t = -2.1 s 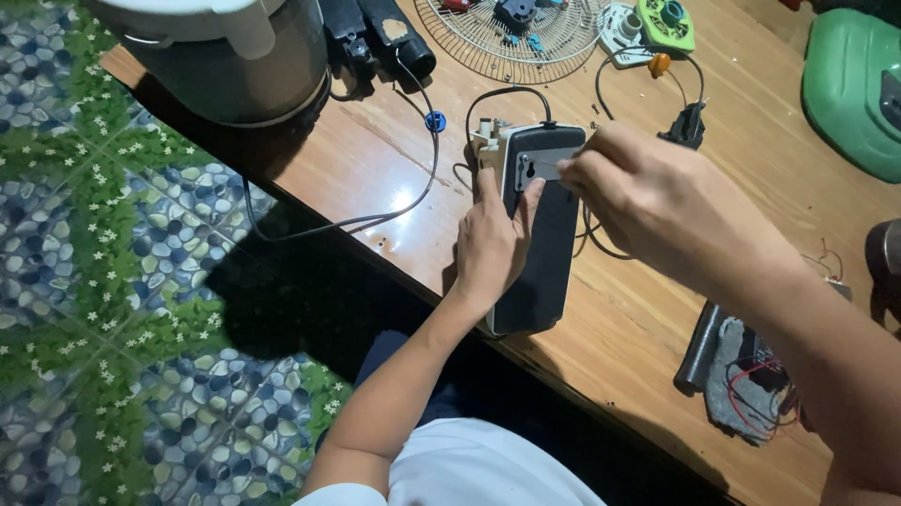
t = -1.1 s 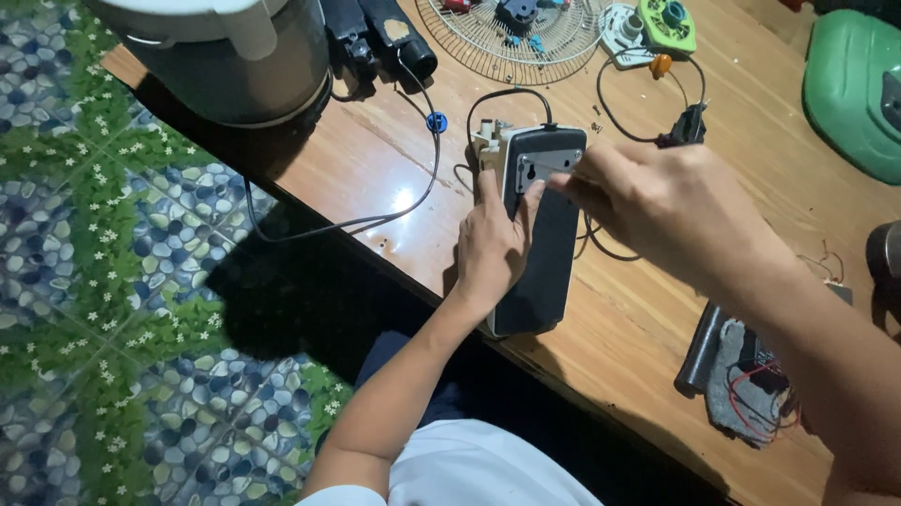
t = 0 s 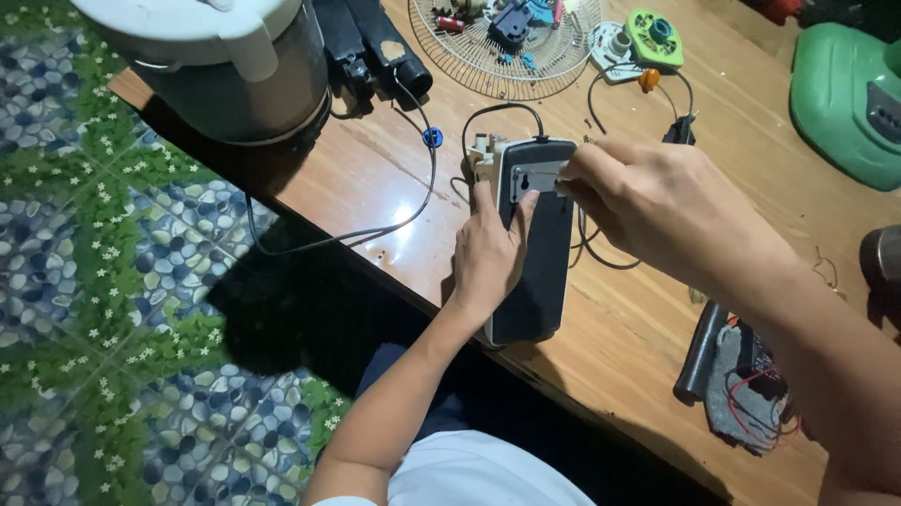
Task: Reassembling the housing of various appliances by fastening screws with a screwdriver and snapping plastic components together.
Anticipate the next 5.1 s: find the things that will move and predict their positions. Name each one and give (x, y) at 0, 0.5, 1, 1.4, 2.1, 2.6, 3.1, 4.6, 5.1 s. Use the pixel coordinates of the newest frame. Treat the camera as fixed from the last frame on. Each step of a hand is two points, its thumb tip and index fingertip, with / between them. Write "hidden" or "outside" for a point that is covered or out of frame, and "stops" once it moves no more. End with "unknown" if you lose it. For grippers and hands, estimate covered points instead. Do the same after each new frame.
right hand: (572, 182)/(583, 168) (568, 181)/(592, 180) (563, 181)/(591, 184) (566, 184)/(583, 176) (572, 185)/(588, 171) (566, 183)/(587, 177) (563, 175)/(595, 180) (569, 187)/(579, 167) (577, 188)/(586, 170)

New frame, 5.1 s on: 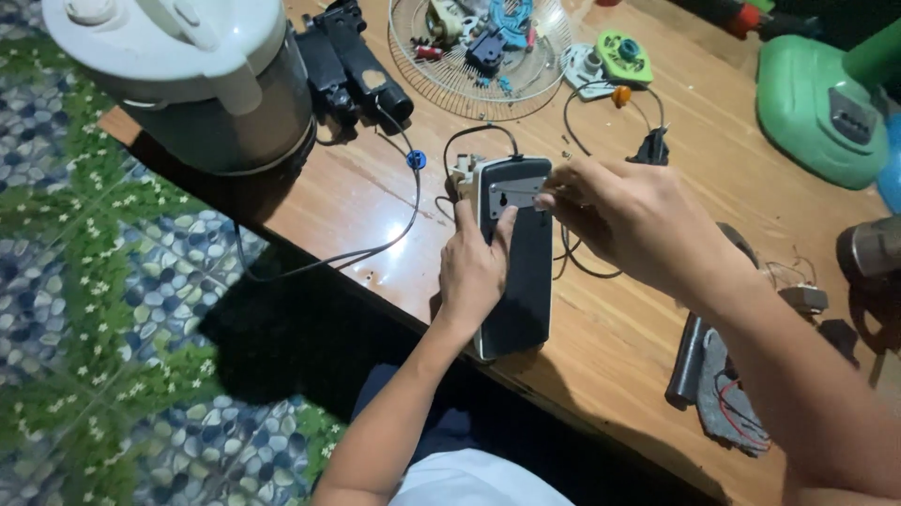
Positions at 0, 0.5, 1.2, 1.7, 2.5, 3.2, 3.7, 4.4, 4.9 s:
screwdriver with clear handle: (550, 191) (627, 233) (621, 230) (625, 228) (612, 219) (604, 225) (609, 228) (604, 221) (603, 223)
right hand: (554, 202)/(562, 184) (634, 242)/(640, 228) (623, 240)/(628, 226) (623, 237)/(629, 222) (622, 225)/(621, 215) (613, 237)/(616, 225) (615, 245)/(622, 219) (611, 225)/(618, 220) (604, 228)/(617, 226)

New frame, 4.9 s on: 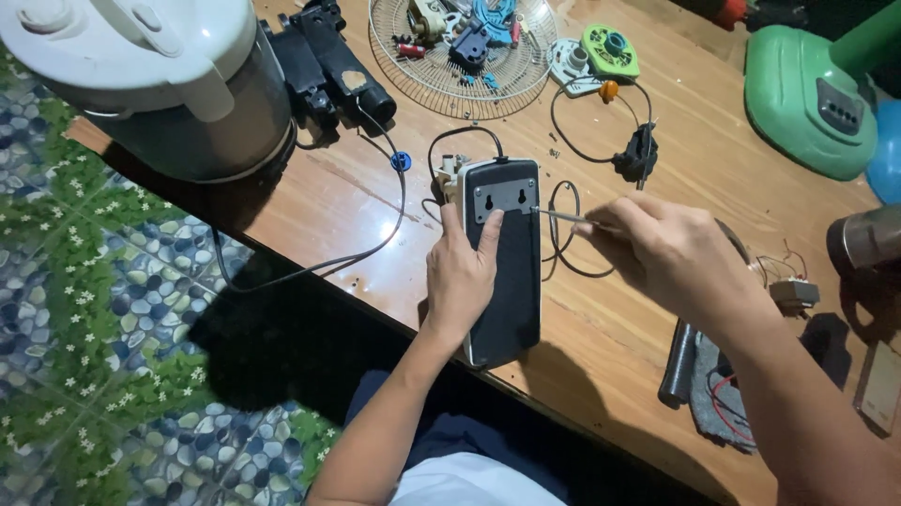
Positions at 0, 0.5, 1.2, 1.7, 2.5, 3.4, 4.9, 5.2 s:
screwdriver with clear handle: (588, 221) (595, 223) (591, 222) (591, 220) (611, 227) (603, 225) (591, 219) (596, 219)
right hand: (590, 226)/(603, 223) (612, 245)/(605, 212) (591, 228)/(619, 235) (589, 228)/(615, 228) (620, 240)/(627, 229) (611, 234)/(615, 225) (602, 231)/(608, 218) (599, 232)/(605, 209)

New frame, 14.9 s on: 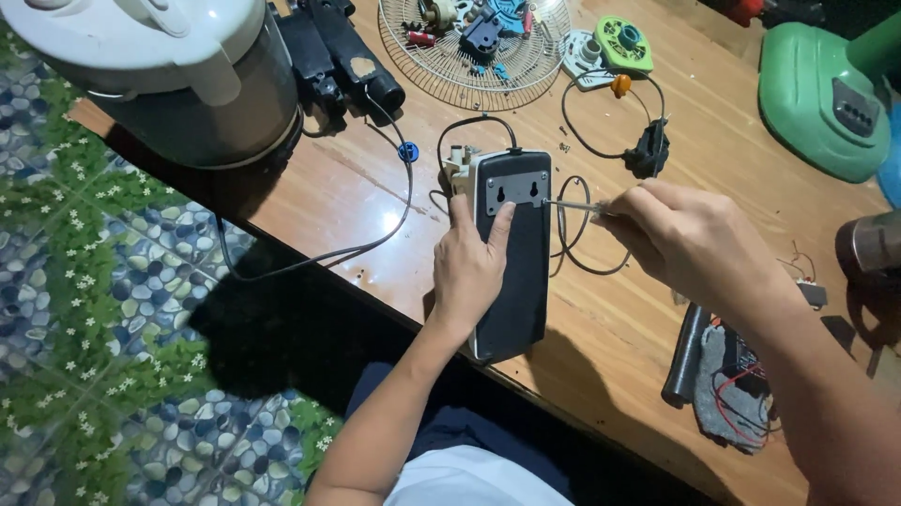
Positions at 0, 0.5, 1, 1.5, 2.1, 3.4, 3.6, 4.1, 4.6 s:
right hand: (609, 219)/(619, 211) (603, 219)/(605, 210) (599, 214)/(606, 213) (607, 216)/(603, 202) (596, 214)/(616, 219) (596, 219)/(600, 209) (593, 214)/(606, 207) stops

